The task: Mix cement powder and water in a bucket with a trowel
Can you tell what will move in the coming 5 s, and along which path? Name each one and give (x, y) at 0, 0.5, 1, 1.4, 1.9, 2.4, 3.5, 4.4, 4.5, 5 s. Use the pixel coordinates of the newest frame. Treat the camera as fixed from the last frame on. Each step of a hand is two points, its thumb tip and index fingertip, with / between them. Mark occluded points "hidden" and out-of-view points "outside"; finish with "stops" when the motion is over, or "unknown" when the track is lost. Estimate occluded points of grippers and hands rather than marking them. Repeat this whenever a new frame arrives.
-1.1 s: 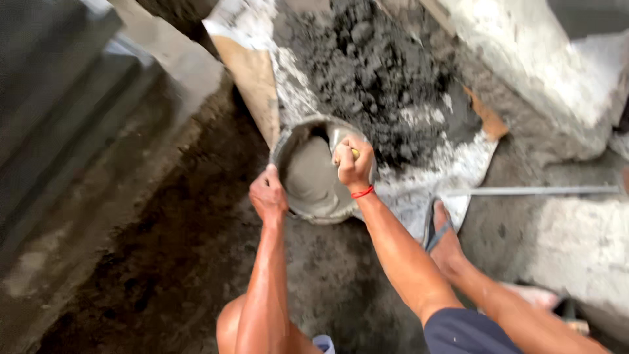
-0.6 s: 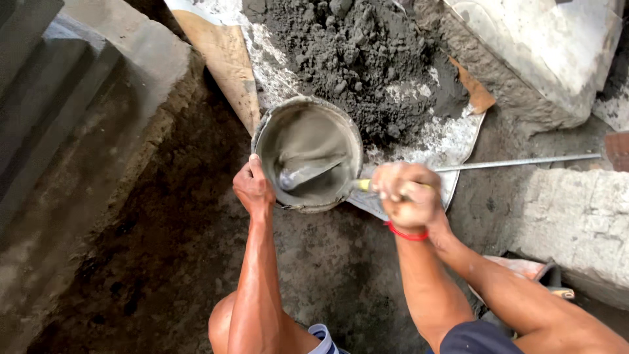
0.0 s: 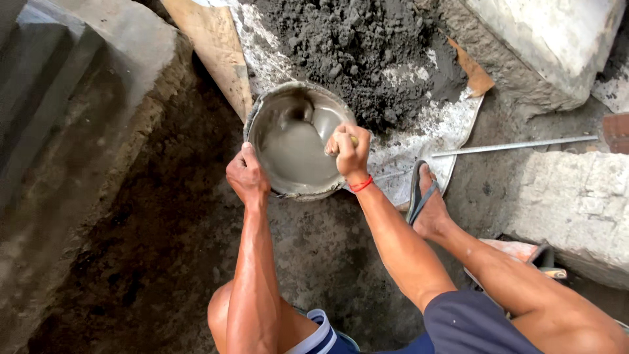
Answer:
metal trowel with yellow handle: (331, 140) (333, 123) (332, 144) (340, 139) (325, 140) (335, 124) (290, 110) (299, 110) (283, 128) (334, 174)
right hand: (336, 138)/(336, 154) (368, 139)/(373, 149) (337, 146)/(338, 161) (391, 156)/(390, 169) (329, 145)/(331, 161) (379, 141)/(377, 149) (313, 110)/(311, 125) (322, 114)/(318, 131) (290, 124)/(289, 140) (370, 178)/(370, 187)

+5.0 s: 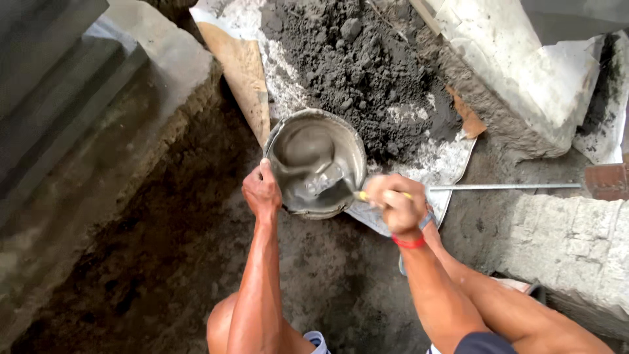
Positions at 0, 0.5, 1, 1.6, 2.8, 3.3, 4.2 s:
metal trowel with yellow handle: (350, 189) (308, 162) (368, 178) (323, 175) (339, 187) (331, 141) (321, 146)
right hand: (383, 194)/(381, 203) (303, 161)/(305, 173) (416, 197)/(413, 207) (325, 182)/(328, 193) (381, 189)/(374, 200) (335, 140)/(336, 154) (329, 144)/(327, 156)

